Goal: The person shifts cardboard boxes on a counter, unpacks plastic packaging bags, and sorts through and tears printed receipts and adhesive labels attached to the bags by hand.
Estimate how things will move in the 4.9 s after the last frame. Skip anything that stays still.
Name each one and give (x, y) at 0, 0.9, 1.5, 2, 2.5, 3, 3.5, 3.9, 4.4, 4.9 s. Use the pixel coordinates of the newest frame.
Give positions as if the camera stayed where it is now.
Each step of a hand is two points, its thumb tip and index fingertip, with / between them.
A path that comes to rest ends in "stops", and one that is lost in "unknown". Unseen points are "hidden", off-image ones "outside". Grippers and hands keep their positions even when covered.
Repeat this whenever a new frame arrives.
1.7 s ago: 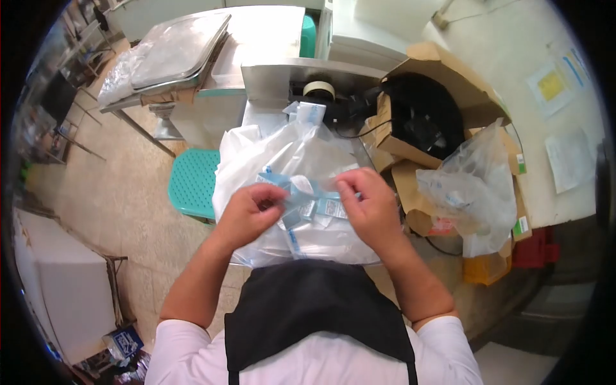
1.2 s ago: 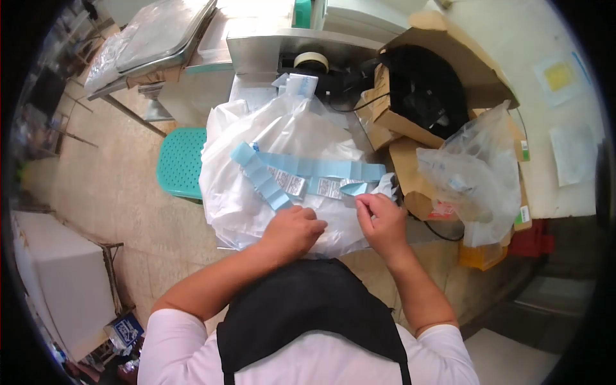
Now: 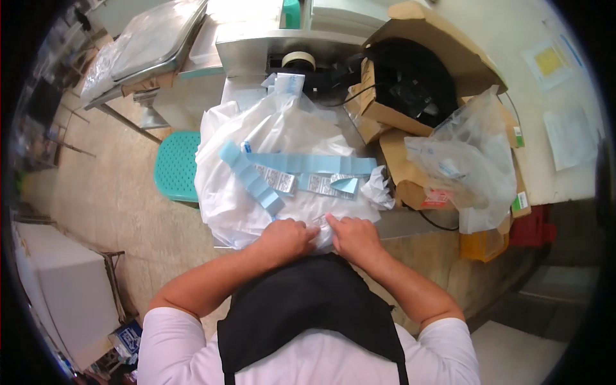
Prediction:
translucent plastic bag with blue print: (294, 200) (308, 202) (360, 190) (381, 148) (401, 75) (289, 137) (407, 174) (489, 238) (517, 167) (517, 159)
small printed adhesive label: (322, 229) (364, 196) (404, 160) (367, 164) (328, 169) (289, 175) (417, 230) (491, 264) hidden hidden
left hand: (310, 247)/(313, 233) (306, 226)/(308, 189) (303, 188)/(297, 165) (298, 135)/(300, 120) (201, 76)/(250, 68) (281, 111)/(309, 106) (356, 182)/(365, 171) (434, 162)/(433, 151) (469, 195)/(477, 193) (476, 169)/(473, 167)
right hand: (335, 236)/(329, 217) (336, 214)/(339, 210) (436, 152)/(420, 148) (442, 103)/(419, 100) (472, 99)/(454, 95) (318, 198)/(329, 165) (426, 179)/(430, 157) (510, 185)/(505, 171) (517, 154)/(514, 145) (482, 221)/(477, 206)

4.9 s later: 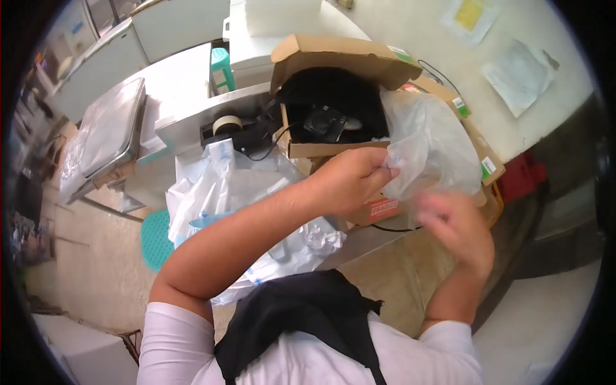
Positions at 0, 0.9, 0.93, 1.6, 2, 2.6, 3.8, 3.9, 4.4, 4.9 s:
blue backing strip of printed labels: (205, 223) (205, 223) (205, 223) (205, 223) (205, 223) (205, 223) (205, 223) (205, 223) (187, 255) (172, 258)
translucent plastic bag with blue print: (428, 149) (386, 162) stops
crumpled white paper: (325, 238) (293, 159) (300, 146) (219, 103) (214, 103) (233, 116) (244, 113) stops
left hand: (395, 174)/(397, 171) (224, 228)/(227, 210) (221, 230)/(225, 212) (211, 244)/(209, 229) (199, 254)/(197, 240) (184, 260)/(185, 257) (231, 247)/(228, 236) (233, 260)/(227, 244) (191, 270)/(196, 273) (206, 280)/(204, 269)
right hand: (421, 220)/(415, 207) (277, 179)/(284, 139) (282, 166)/(289, 130) (217, 120)/(211, 91) (225, 108)/(213, 102) (237, 119)/(240, 116) (258, 249)/(257, 239) (262, 255)/(260, 243) (239, 264)/(239, 257) (216, 257)/(226, 269)

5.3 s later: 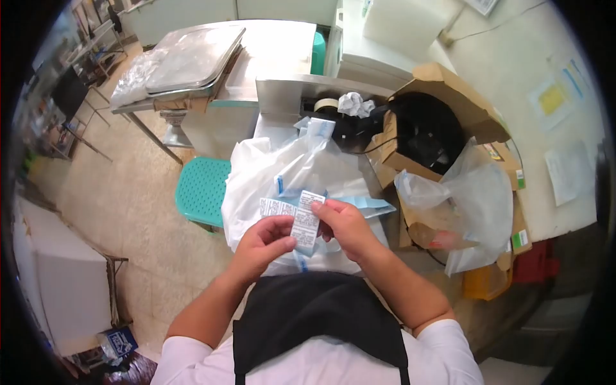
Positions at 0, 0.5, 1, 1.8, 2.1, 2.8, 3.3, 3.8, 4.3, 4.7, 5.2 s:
blue backing strip of printed labels: (313, 212) (316, 212) (317, 210) (313, 215) (318, 212) (329, 206) (329, 206) (329, 206) (320, 204) (320, 215) (320, 215)
small printed adhesive label: hidden (307, 229) (312, 223) (344, 204) (366, 232) (350, 240) (357, 240) (366, 242) (343, 247) stops
left hand: (291, 244)/(294, 221) (306, 243)/(306, 238) (314, 246)/(312, 245) (300, 239)/(296, 233) (280, 211)/(272, 188) (340, 241)/(340, 235) (346, 240)/(348, 236) (332, 253)/(340, 233) (331, 240)/(340, 225) (332, 264)/(339, 250) (332, 263)/(337, 249)
right hand: (314, 204)/(306, 215) (323, 231)/(325, 222) (327, 240)/(323, 226) (350, 209)/(353, 204) (374, 235)/(375, 232) (361, 245)/(361, 239) (369, 233)/(358, 251) (369, 246)/(373, 246) (347, 248)/(349, 249) (348, 247)/(350, 249) (361, 253)/(354, 243)

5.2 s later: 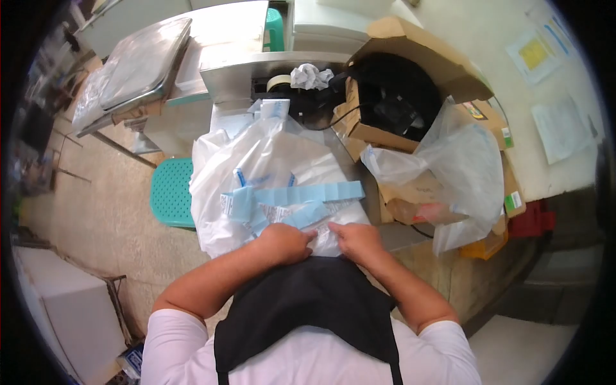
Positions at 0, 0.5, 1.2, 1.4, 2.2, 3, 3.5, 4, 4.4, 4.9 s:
blue backing strip of printed labels: (289, 202) (289, 202) (297, 197) (288, 180) (288, 191) (288, 191) (269, 196) (300, 186) stops
translucent plastic bag with blue print: (285, 183) (285, 183) (285, 183) (285, 183) (286, 211) (316, 217) (409, 213) (428, 226) (347, 227) (276, 226)
small printed adhesive label: (322, 235) (322, 229) (322, 229) (322, 229) hidden hidden (429, 232) (512, 241) (454, 224) hidden
left hand: (309, 252)/(313, 235) (307, 255)/(311, 234) (288, 231)/(285, 194) (280, 206)/(278, 174) (328, 240)/(322, 227) (326, 242)/(323, 207) (302, 237)/(292, 192) (301, 248)/(316, 192) (191, 182)/(260, 167) (218, 188)/(244, 186)
right hand: (339, 236)/(330, 226) (338, 236)/(335, 223) (340, 232)/(345, 224) (340, 229)/(342, 226) (330, 214)/(333, 219) (338, 229)/(337, 226) (491, 224)/(474, 202) (561, 231)/(557, 190) (504, 175)/(481, 159) (402, 173)/(396, 163)

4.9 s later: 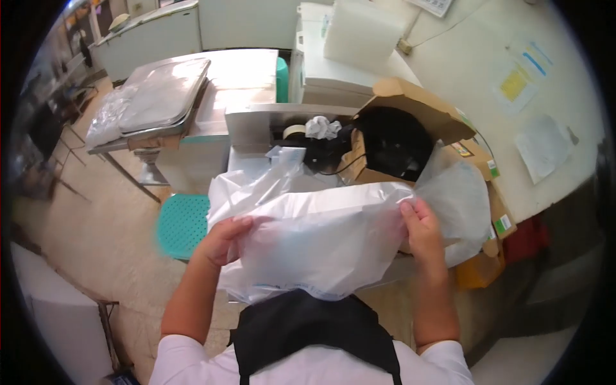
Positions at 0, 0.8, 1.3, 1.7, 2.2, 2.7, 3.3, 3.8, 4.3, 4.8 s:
translucent plastic bag with blue print: (318, 241) (353, 218) (352, 257) (367, 254) (390, 236) (486, 246) (440, 222) (452, 196) (442, 209) (442, 209)
left hand: (249, 219)/(269, 220) (279, 207)/(342, 213) (323, 227)/(331, 234) (330, 257)/(333, 255) (308, 293)/(317, 287) (372, 261)/(374, 247) (423, 188)/(419, 188) (431, 226)/(430, 216) (417, 190)/(422, 177) (269, 236)/(260, 219)
right hand: (403, 205)/(398, 199) (302, 247)/(326, 191) (365, 253)/(366, 231) (391, 240)/(391, 227) (423, 223)/(424, 209) (529, 252)/(535, 236) (450, 219)/(443, 213) (456, 184)/(466, 181) (428, 256)/(431, 245) (322, 268)/(326, 254)

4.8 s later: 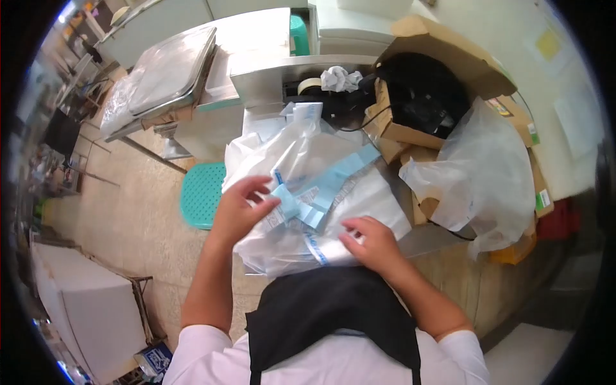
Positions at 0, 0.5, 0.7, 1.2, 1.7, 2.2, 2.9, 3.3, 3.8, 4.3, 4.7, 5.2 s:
blue backing strip of printed labels: (316, 195) (299, 196) (308, 192) (310, 191) (309, 201) (303, 191) (325, 192) (321, 193) (322, 190) (322, 191) (325, 195) (324, 202)
small printed adhesive label: hidden hidden hidden hidden hidden hidden (308, 216) (309, 218) (311, 217) (319, 221) (322, 222) (371, 210)
left hand: (280, 205)/(271, 185) (279, 214)/(275, 186) (293, 234)/(306, 184) (314, 226)/(316, 178) (286, 245)/(310, 229) (287, 189)/(318, 191) (310, 230)/(315, 228) (312, 235)/(308, 241) (310, 224)/(309, 221) (317, 234)/(320, 225) (316, 240)/(317, 226) (262, 206)/(274, 171)
right hand: (342, 239)/(347, 223) (332, 213)/(332, 200) (336, 206)/(334, 190) (334, 216)/(333, 204) (351, 170)/(346, 155) (304, 238)/(301, 222) (319, 229)/(315, 215) (321, 229)/(318, 218) (321, 227)/(321, 215) (327, 228)/(325, 218) (331, 226)/(331, 221) (383, 213)/(382, 208)

